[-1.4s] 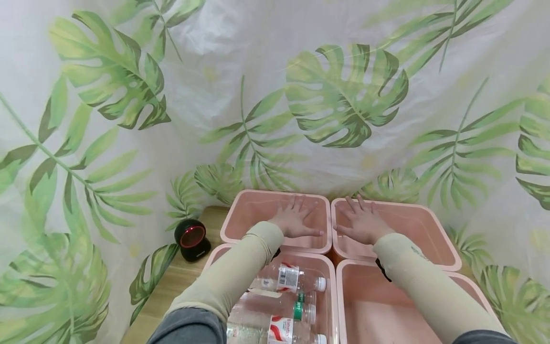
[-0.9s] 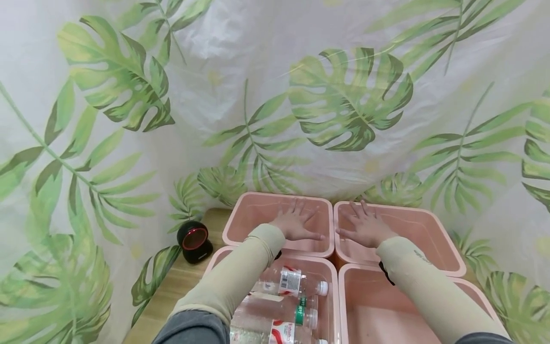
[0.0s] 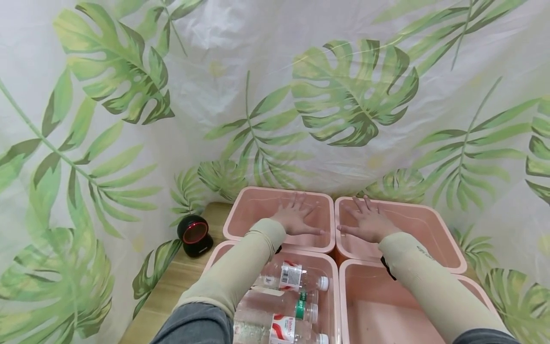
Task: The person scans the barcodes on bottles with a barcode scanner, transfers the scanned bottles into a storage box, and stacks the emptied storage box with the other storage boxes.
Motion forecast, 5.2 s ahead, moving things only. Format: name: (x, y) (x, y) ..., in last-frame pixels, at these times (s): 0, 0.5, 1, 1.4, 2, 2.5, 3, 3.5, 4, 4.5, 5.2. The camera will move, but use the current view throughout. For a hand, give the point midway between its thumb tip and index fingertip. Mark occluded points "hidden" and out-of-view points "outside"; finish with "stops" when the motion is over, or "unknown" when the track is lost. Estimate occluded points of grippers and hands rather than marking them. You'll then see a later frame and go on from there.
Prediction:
clear water bottle with red and white label: (285, 276) (285, 276) (285, 276) (285, 276) (285, 276) (285, 276) (287, 275) (288, 277) (291, 257) (289, 222) (264, 214)
left hand: (310, 217) (307, 216) (308, 218) (306, 216) (288, 241) (284, 259) (283, 274) (285, 277) (287, 257) (286, 219) (249, 188)
right hand: (331, 215) (329, 214) (329, 213) (332, 219) (375, 240) (425, 270) (438, 300) (438, 310) (444, 303) stops

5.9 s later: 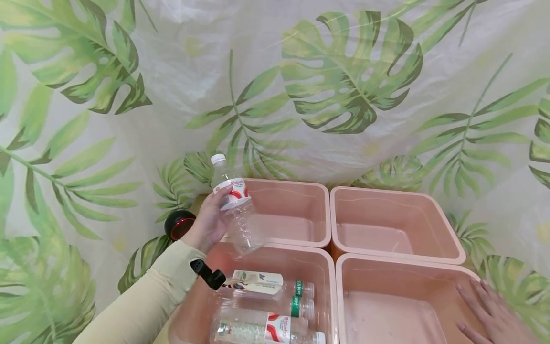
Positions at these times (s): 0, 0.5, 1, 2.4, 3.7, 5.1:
clear water bottle with red and white label: (237, 206) (214, 198) (176, 214) (181, 224) (256, 217) (287, 229)
left hand: (222, 186) (199, 189) (162, 204) (168, 219) (233, 210) (255, 294)
right hand: (439, 300) (437, 322) (435, 320) stops

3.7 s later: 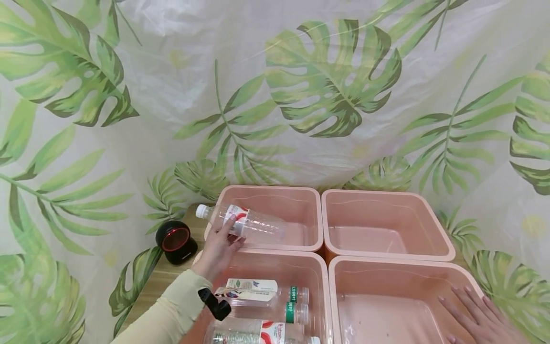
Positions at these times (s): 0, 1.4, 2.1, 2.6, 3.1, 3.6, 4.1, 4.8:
clear water bottle with red and white label: (245, 223) (274, 233) stops
clear tea bottle with green neck band and dark picture label: (257, 308) (256, 307) (266, 246) (248, 223) (218, 210) (150, 203) (150, 229) (152, 239)
left hand: (224, 217) (248, 301) (251, 239) (224, 214) (195, 206) (134, 204) (136, 224) (136, 237)

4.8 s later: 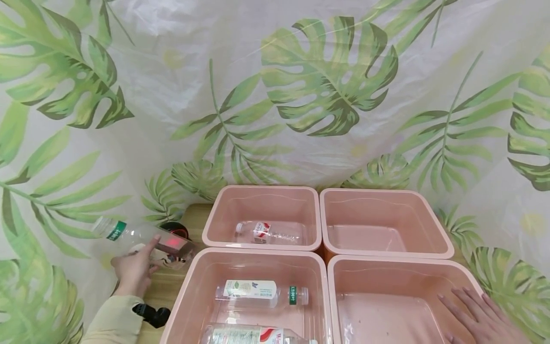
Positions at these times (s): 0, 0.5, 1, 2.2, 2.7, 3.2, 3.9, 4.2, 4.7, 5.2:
clear tea bottle with green neck band and dark picture label: (149, 241) (159, 201) (238, 198) (363, 222) (389, 227) (381, 231) (370, 235) stops
clear tea bottle with green neck band and leaf label: (260, 293) (260, 293) (260, 293) (260, 293) (260, 293) (260, 293) (260, 293) (260, 293) (269, 293) (269, 310)
left hand: (133, 239) (149, 204) (221, 197) (337, 217) (367, 224) (374, 230) (305, 276) (276, 287) (267, 292) (267, 307)

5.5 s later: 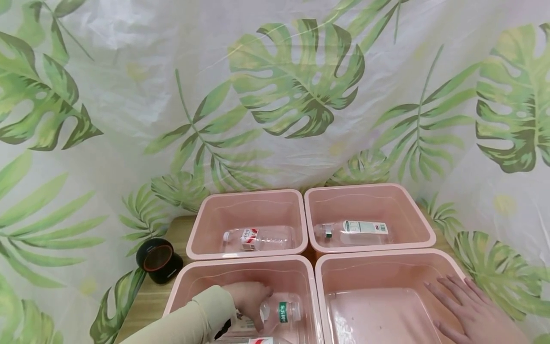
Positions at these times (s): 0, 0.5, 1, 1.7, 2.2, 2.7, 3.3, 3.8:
clear tea bottle with green neck band and leaf label: (258, 314) (260, 290) (245, 244) (198, 218) (148, 218) (117, 237) (132, 254) (146, 253)
left hand: (256, 313) (261, 272) (226, 222) (179, 203) (132, 207) (98, 224) (111, 241) (126, 244)

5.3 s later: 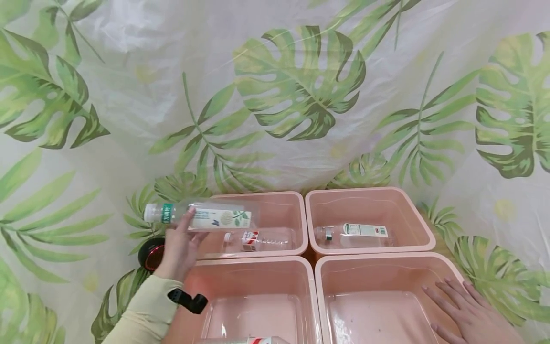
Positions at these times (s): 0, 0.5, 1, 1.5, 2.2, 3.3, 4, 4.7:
clear tea bottle with green neck band and leaf label: (206, 215) (258, 211) (312, 219) (362, 230) (354, 242) stops
clear water bottle with red and white label: (251, 341) hidden hidden hidden hidden (254, 338) (255, 244) (195, 225)
left hand: (183, 205) (235, 205) (284, 211) (334, 218) (319, 247) (245, 338) (247, 232) (181, 208)

